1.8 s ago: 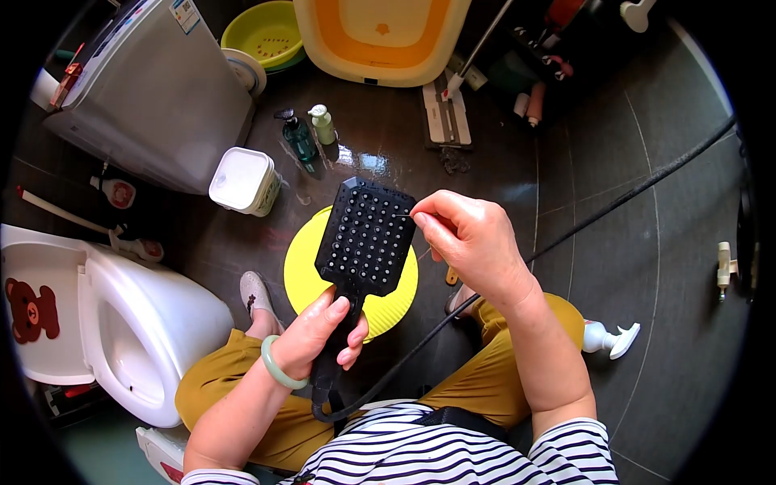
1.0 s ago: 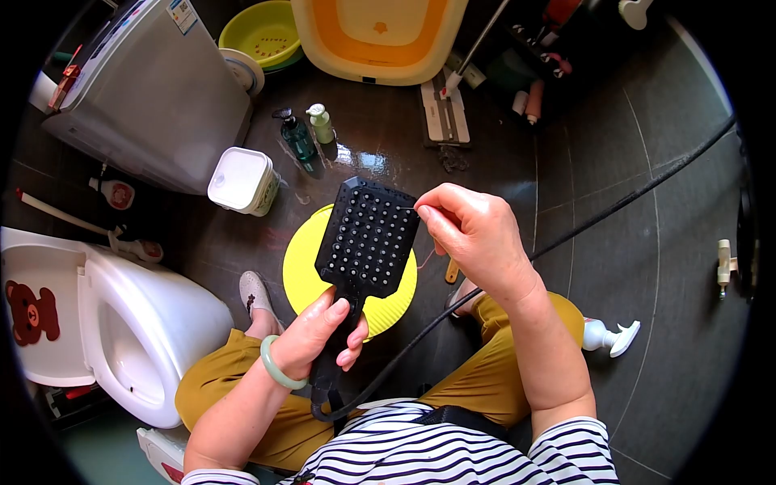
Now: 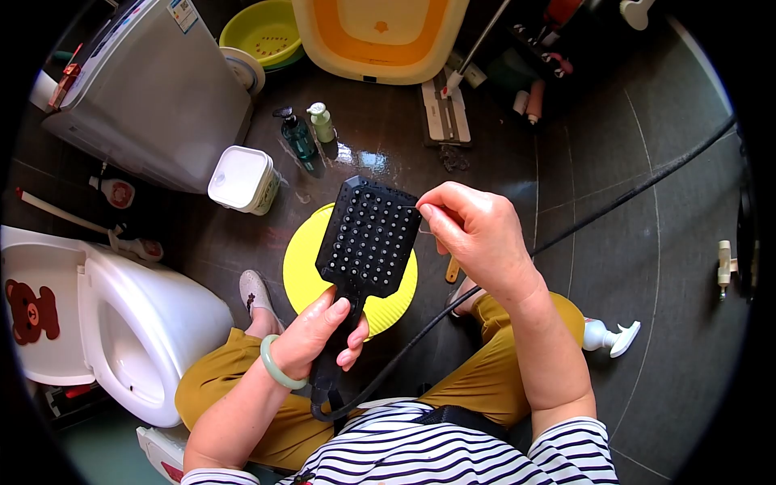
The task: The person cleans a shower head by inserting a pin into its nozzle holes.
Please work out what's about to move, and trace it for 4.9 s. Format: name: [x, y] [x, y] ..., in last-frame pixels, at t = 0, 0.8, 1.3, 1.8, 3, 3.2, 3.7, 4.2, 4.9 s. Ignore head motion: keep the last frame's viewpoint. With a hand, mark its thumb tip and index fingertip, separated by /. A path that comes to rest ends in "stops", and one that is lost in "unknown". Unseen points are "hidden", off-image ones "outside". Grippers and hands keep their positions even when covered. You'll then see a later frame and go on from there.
black handheld shower head: [366, 245] [368, 247] [371, 247] [375, 245] [357, 240] [358, 240] [359, 241] [370, 247] [385, 258]
thin metal pin: [411, 207] [411, 211] [411, 216] [416, 210] [405, 205] [405, 205] [406, 209] [414, 221] [424, 217]
left hand: [336, 279]/[355, 276] [339, 281]/[356, 277] [356, 290]/[359, 278] [357, 287]/[357, 267] [329, 268]/[350, 276] [329, 269]/[352, 275] [333, 274]/[353, 271] [351, 290]/[352, 281] [365, 296]/[361, 285]
right hand: [419, 189]/[417, 187] [414, 193]/[417, 194] [413, 192]/[418, 194] [415, 191]/[418, 197] [412, 198]/[408, 195] [412, 198]/[408, 195] [414, 201]/[409, 196] [423, 204]/[419, 203] [423, 192]/[425, 196]

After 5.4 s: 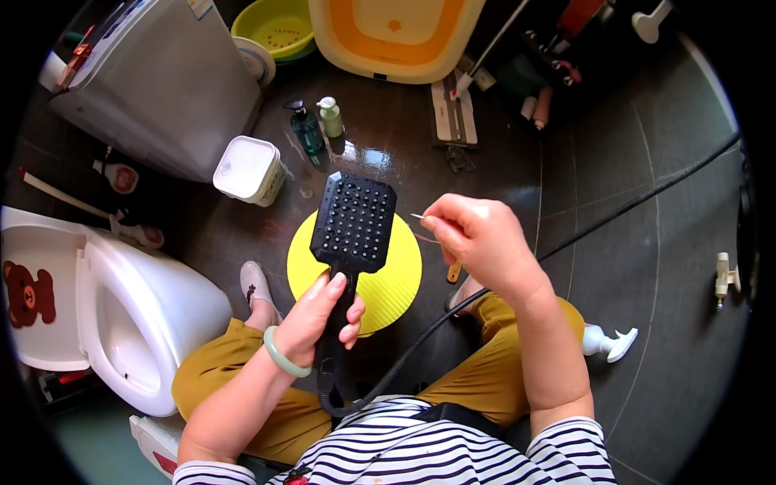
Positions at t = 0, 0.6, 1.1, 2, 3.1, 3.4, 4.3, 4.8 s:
black handheld shower head: [352, 230] [367, 234] [367, 234] [370, 235] [346, 223] [356, 226] [359, 227] [364, 227]
thin metal pin: [417, 216] [405, 226] [406, 228] [401, 236] [403, 239] [396, 241] [394, 244] [395, 249]
left hand: [330, 252]/[345, 261] [341, 264]/[357, 258] [341, 265]/[359, 259] [355, 271]/[356, 268] [322, 244]/[340, 258] [329, 252]/[354, 260] [330, 256]/[355, 256] [349, 266]/[354, 258]
right hand: [419, 201]/[422, 205] [410, 215]/[410, 212] [411, 217]/[411, 213] [400, 222]/[413, 226] [406, 221]/[412, 223] [398, 229]/[405, 226] [397, 225]/[406, 225] [396, 233]/[406, 233]

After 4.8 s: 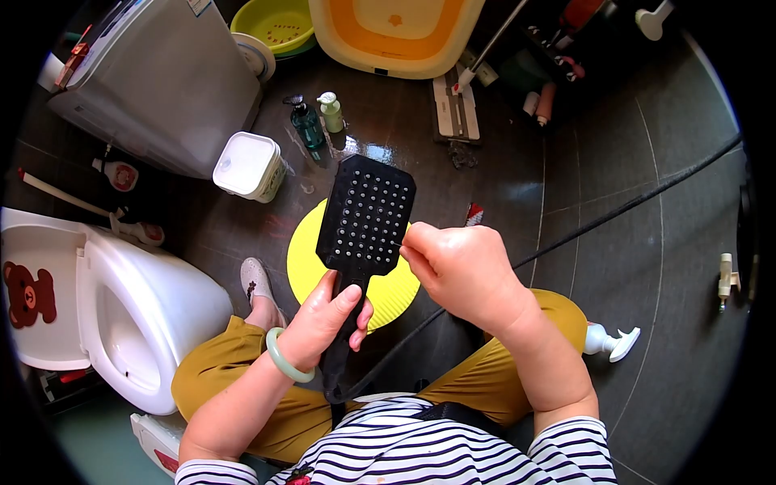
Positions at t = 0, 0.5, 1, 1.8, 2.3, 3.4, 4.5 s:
black handheld shower head: [365, 223] [357, 220] [361, 226] [349, 213] [353, 219] hidden [363, 224]
thin metal pin: [396, 246] [393, 241] [385, 247] [381, 230] [393, 224] hidden [390, 238]
left hand: [350, 263]/[355, 255] [349, 268]/[349, 251] [349, 272]/[349, 246] [343, 255]/[346, 249] [332, 249]/[352, 246] unknown
right hand: [397, 230]/[407, 230] [395, 226]/[403, 226] [381, 235]/[396, 239] [380, 218]/[384, 219] [397, 212]/[399, 208] unknown

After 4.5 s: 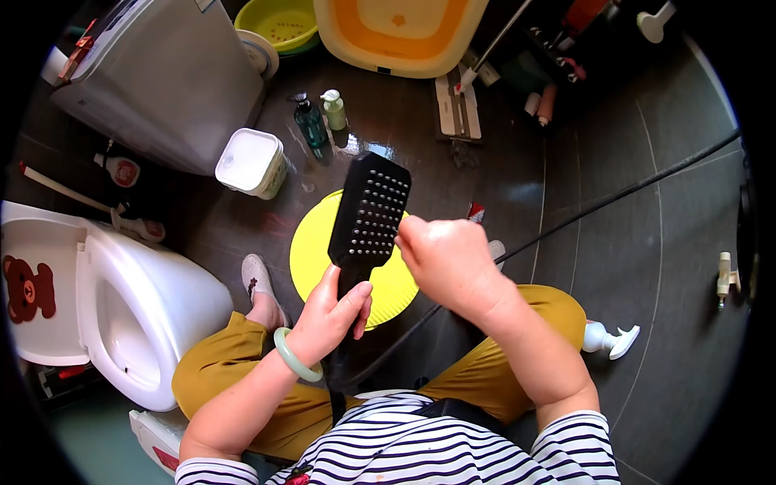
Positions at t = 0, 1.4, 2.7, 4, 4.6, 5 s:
thin metal pin: [394, 234] [403, 219] hidden [402, 220] [400, 228] [396, 229]
left hand: [356, 261]/[355, 246] [341, 250]/[361, 249] unknown
right hand: [390, 220]/[401, 221] [410, 209]/[411, 205] unknown

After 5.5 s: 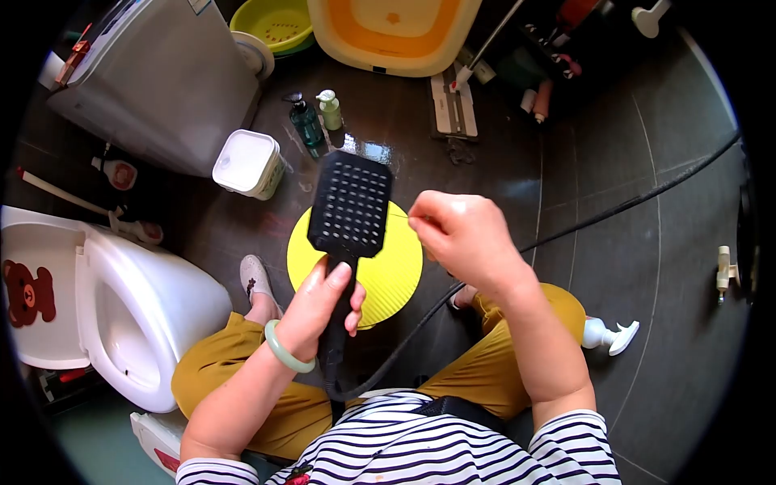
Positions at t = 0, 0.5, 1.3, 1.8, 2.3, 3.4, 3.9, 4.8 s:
black handheld shower head: [349, 212] [358, 217] [359, 218] [360, 217] [361, 216] [362, 217] [363, 218] [381, 227]
thin metal pin: [401, 216] [397, 206] [395, 209] [397, 209] [398, 210] [400, 212] [407, 216] [418, 222]
left hand: [338, 241]/[345, 244] [332, 245]/[351, 255] [332, 246]/[355, 249] [333, 247]/[355, 249] [343, 255]/[350, 247] [346, 257]/[349, 253] [349, 260]/[351, 253] [361, 269]/[359, 258]

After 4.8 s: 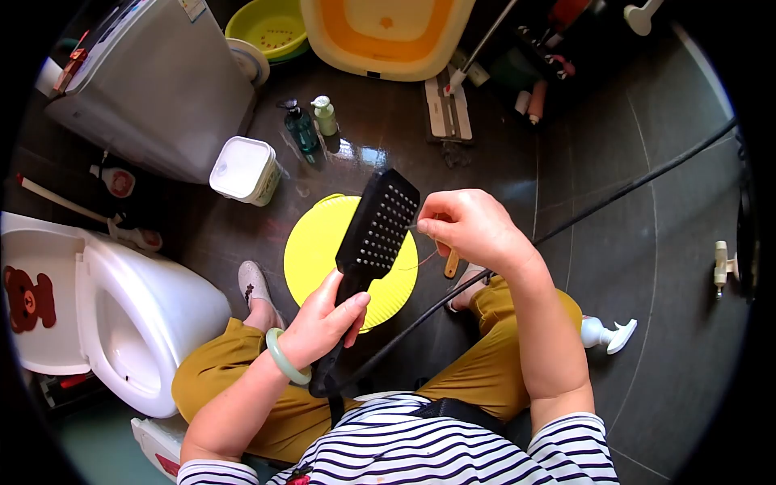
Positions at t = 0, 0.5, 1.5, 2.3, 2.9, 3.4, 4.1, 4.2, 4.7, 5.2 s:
black handheld shower head: [376, 232] [361, 221] [355, 226] [357, 226] [366, 229] [370, 238] [359, 236] [363, 239] [382, 254] [384, 254]
thin metal pin: [412, 226] [399, 216] [400, 205] [398, 209] [405, 215] [404, 224] [430, 220] [422, 206] [399, 206] [400, 205]
left hand: [357, 273]/[355, 263] [349, 263]/[348, 257] [327, 258]/[349, 250] [328, 256]/[347, 275] [351, 275]/[350, 266] [354, 276]/[355, 265] [344, 266]/[350, 271] [341, 266]/[351, 271] [360, 288]/[370, 288] [361, 289]/[371, 285]
right hand: [414, 206]/[415, 209] [401, 201]/[405, 205] [408, 196]/[405, 198] [408, 200]/[402, 199] [409, 201]/[408, 197] [401, 205]/[409, 205] [432, 205]/[433, 209] [430, 200]/[431, 202] [407, 199]/[405, 196] [408, 199]/[407, 195]

